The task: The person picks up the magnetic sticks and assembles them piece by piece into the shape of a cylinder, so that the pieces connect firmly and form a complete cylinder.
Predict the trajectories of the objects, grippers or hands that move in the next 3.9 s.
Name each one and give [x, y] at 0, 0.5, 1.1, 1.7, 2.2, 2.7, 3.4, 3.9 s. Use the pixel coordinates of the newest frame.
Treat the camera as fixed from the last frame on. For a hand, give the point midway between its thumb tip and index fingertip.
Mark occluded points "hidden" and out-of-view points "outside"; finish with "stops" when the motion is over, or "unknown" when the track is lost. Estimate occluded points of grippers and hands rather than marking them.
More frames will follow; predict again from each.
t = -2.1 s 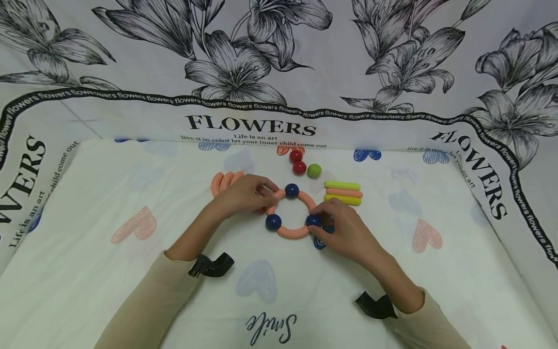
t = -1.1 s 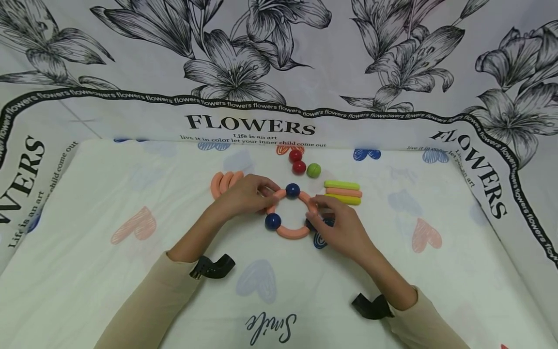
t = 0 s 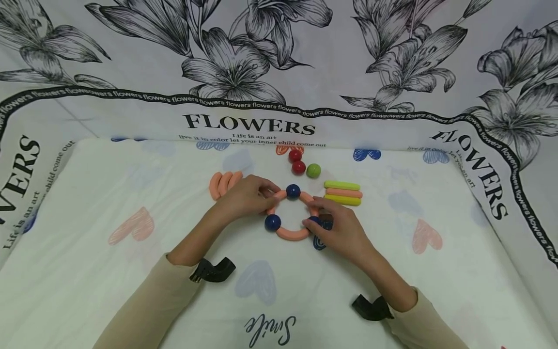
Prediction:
yellow magnetic stick: [344, 201] [344, 201] [338, 200] [338, 204] [331, 205] [314, 202] [278, 207] [275, 208]
right hand: [300, 213] [316, 200] [327, 202] [328, 203] [320, 207] [305, 201] [272, 208] [269, 208]

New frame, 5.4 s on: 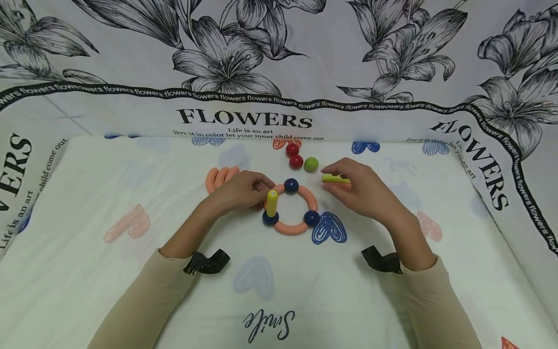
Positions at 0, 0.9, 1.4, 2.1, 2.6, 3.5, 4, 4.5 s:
straight orange magnetic stick: [340, 186] [334, 191] [334, 188] [305, 150] [300, 160] [295, 170] stops
right hand: [318, 182] [324, 192] [322, 188] [299, 147] [294, 157] [289, 169] stops

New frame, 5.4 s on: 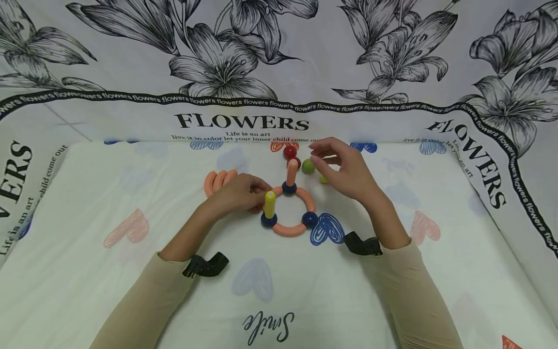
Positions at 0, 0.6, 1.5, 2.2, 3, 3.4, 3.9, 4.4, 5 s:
lime green magnetic stick: [325, 179] [333, 179] [326, 175] [313, 201] [316, 208] stops
right hand: [306, 154] [320, 177] [318, 178] [307, 204] [311, 207] [308, 210] [308, 211] [314, 199] [301, 149]

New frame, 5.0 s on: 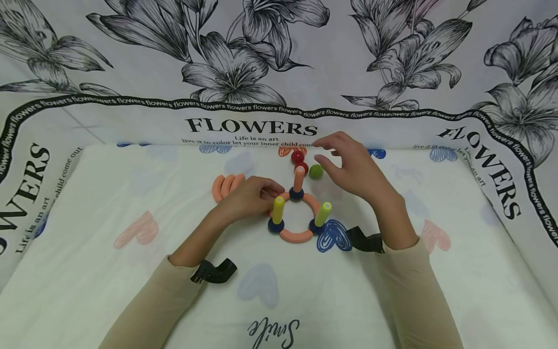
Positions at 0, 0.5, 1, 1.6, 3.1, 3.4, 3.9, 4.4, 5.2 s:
green magnetic ball: [316, 172] [316, 172] [316, 172] [316, 173] [297, 181] [289, 187] [279, 194] stops
left hand: [277, 199] [275, 199] [274, 199] [274, 200] [274, 200] [273, 201] [270, 203] [269, 204] [262, 202]
right hand: [309, 154] [306, 170] [308, 172] [309, 173] [290, 188] [281, 195] [271, 203] stops

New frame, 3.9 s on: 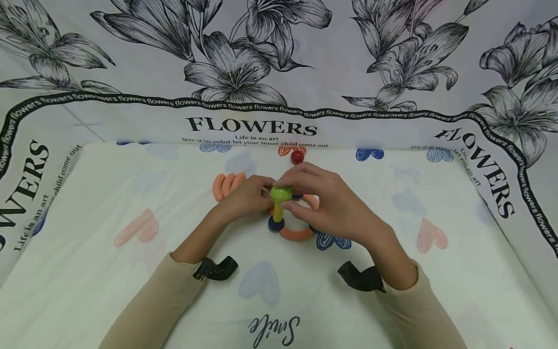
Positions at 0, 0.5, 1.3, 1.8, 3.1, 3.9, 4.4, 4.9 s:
left hand: [270, 202] [269, 203] [263, 200] [271, 222] [274, 227] stops
right hand: [273, 201] [272, 204] [272, 204] [283, 185] [296, 166] stops

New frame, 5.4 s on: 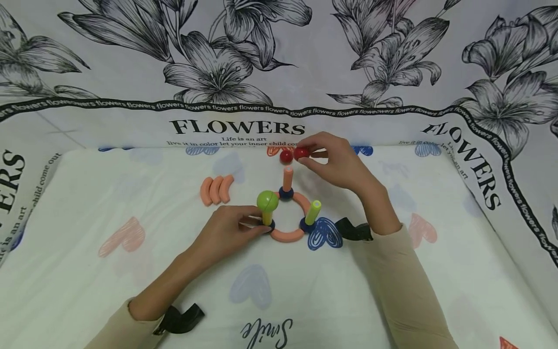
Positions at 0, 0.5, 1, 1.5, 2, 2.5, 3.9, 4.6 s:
red magnetic ball: [302, 153] [295, 156] [289, 163] stops
right hand: [292, 155] [286, 160] [280, 169] [281, 165] [281, 166] [280, 165] [301, 221] [301, 228]

